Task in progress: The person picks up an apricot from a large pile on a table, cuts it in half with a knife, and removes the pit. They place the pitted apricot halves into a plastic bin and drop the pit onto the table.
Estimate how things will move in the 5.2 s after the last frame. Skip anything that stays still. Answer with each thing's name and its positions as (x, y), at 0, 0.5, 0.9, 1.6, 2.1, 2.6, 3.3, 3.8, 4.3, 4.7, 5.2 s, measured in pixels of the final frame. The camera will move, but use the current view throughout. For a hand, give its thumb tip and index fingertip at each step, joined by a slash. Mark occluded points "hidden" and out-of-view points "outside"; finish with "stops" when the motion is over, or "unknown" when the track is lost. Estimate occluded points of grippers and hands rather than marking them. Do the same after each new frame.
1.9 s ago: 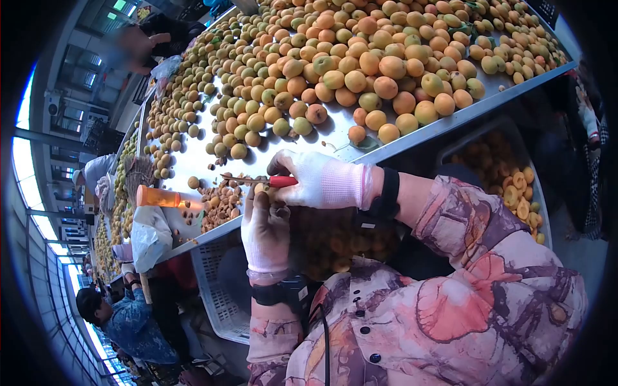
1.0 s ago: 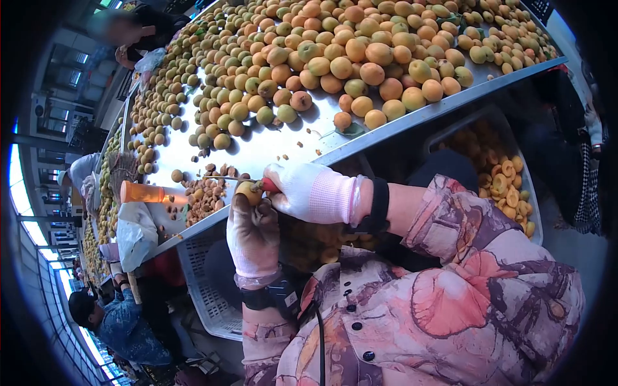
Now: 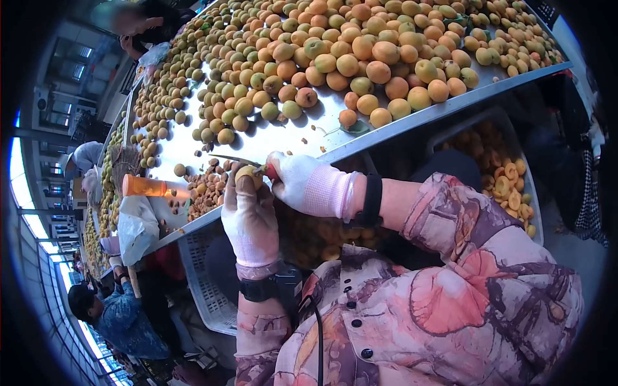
red-handled curved knife: (257, 167) (253, 162) (253, 176) (251, 169) (253, 169) (259, 136) (252, 157) (251, 130) (285, 100) (302, 97) (329, 28)
yellow-green apricot: (249, 178) (231, 175) (239, 176) (234, 168) (228, 166) (221, 175) (248, 196) (257, 199) (273, 190) (274, 178) hidden
left hand: (241, 181)/(243, 164) (214, 187)/(226, 165) (224, 180)/(232, 159) (227, 169)/(227, 152) (211, 172)/(230, 153) (205, 176)/(216, 161) (227, 187)/(253, 194) (236, 191)/(254, 189) (275, 195)/(270, 177) (258, 179)/(272, 160) (257, 184)/(262, 173)
right hand: (272, 184)/(271, 174) (267, 181)/(268, 177) (278, 189)/(277, 184) (276, 184)/(276, 175) (274, 182)/(272, 172) (261, 158)/(265, 152) (249, 179)/(256, 180) (236, 152)/(246, 170) (266, 114)/(266, 135) (278, 109)/(273, 126) (301, 37)/(294, 58)

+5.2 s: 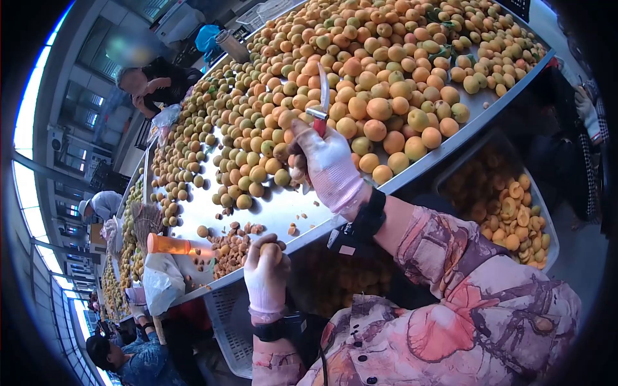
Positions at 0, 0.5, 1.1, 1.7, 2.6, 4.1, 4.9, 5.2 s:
red-handled curved knife: (321, 110) (389, 67) (298, 181) (287, 240) (284, 235) (285, 239) (284, 244) (282, 244)
orange apricot with a dark spot: hidden hidden (283, 221) (282, 257) (278, 249) (264, 235) (260, 238) (259, 239)
left hand: (277, 249)/(280, 239) (336, 172)/(328, 157) (282, 212)/(282, 200) (275, 264)/(276, 243) (280, 254)/(267, 234) (268, 241)/(253, 224) (249, 246)/(258, 228) (259, 243)/(249, 225)
right hand: (298, 123)/(295, 141) (375, 83)/(378, 87) (311, 199)/(315, 193) (301, 253)/(304, 247) (295, 254)/(295, 251) (305, 251)/(305, 242) stops

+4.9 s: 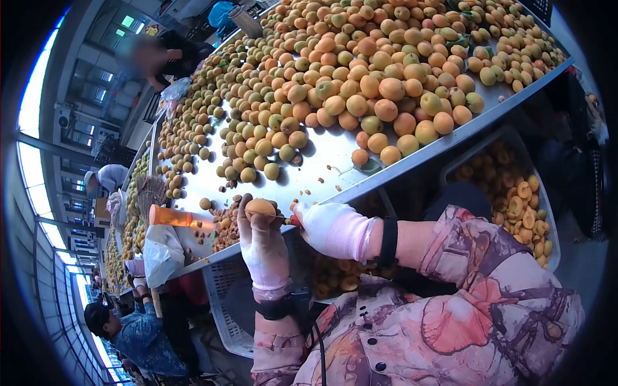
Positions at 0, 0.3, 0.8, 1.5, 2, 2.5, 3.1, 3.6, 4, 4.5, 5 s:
red-handled curved knife: (284, 219) (282, 219) (283, 219) (287, 206) (302, 156) (293, 165) (303, 143) (300, 150) (258, 185) (305, 128) (345, 74)
orange apricot with a dark spot: (260, 211) (258, 212) (228, 215) (258, 219) (277, 221) (292, 209) (303, 229) (301, 228) (293, 218) (283, 205) hidden
left hand: (247, 218)/(258, 200) (258, 215)/(250, 197) (222, 222)/(232, 202) (320, 227)/(297, 207) (275, 217)/(283, 217) (289, 212)/(283, 200) (299, 218)/(298, 211) (272, 211)/(297, 208) (304, 211)/(296, 205) (252, 193)/(284, 188) (314, 217)/(313, 207)
right hand: (303, 228)/(305, 217) (304, 226)/(305, 216) (309, 221)/(308, 215) (292, 218)/(299, 207) (294, 174)/(292, 189) (289, 181)/(292, 182) (285, 150)/(284, 164) (282, 158)/(282, 170) (249, 198)/(254, 195) (282, 137)/(284, 152) (320, 84)/(318, 89)

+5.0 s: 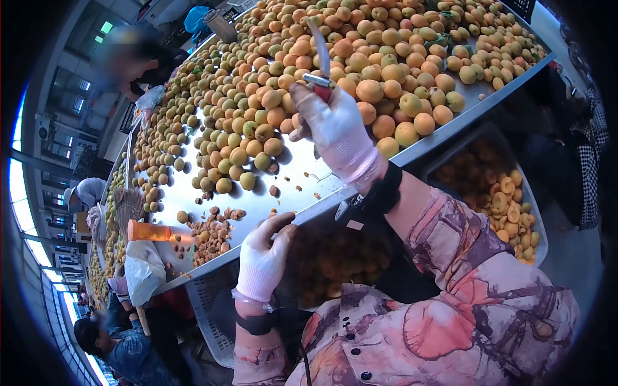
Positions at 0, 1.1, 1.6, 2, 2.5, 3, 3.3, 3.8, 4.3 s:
red-handled curved knife: (322, 77) (367, 65) (357, 54) (330, 65) (268, 171) (262, 220) (262, 222) (257, 237) (258, 227)
yellow-orange apricot: hidden hidden hidden hidden (247, 208) (255, 232) (254, 236) (252, 249) (249, 240)
green leaf: hidden (228, 255) (201, 254) stops
left hand: (293, 228)/(291, 218) (217, 265)/(213, 267) (291, 178)/(281, 163) (314, 139)/(301, 127) (246, 208)/(247, 191) (244, 237)/(248, 217) (249, 245)/(246, 222) (238, 257)/(253, 240) (248, 246)/(247, 223)
right hand: (294, 89)/(292, 95) (339, 75)/(335, 93) (348, 64)/(345, 71) (326, 77)/(318, 80) (276, 192)/(278, 184) (278, 234)/(279, 224) (280, 236)/(279, 225) (275, 246)/(276, 235) (277, 248)/(277, 248)

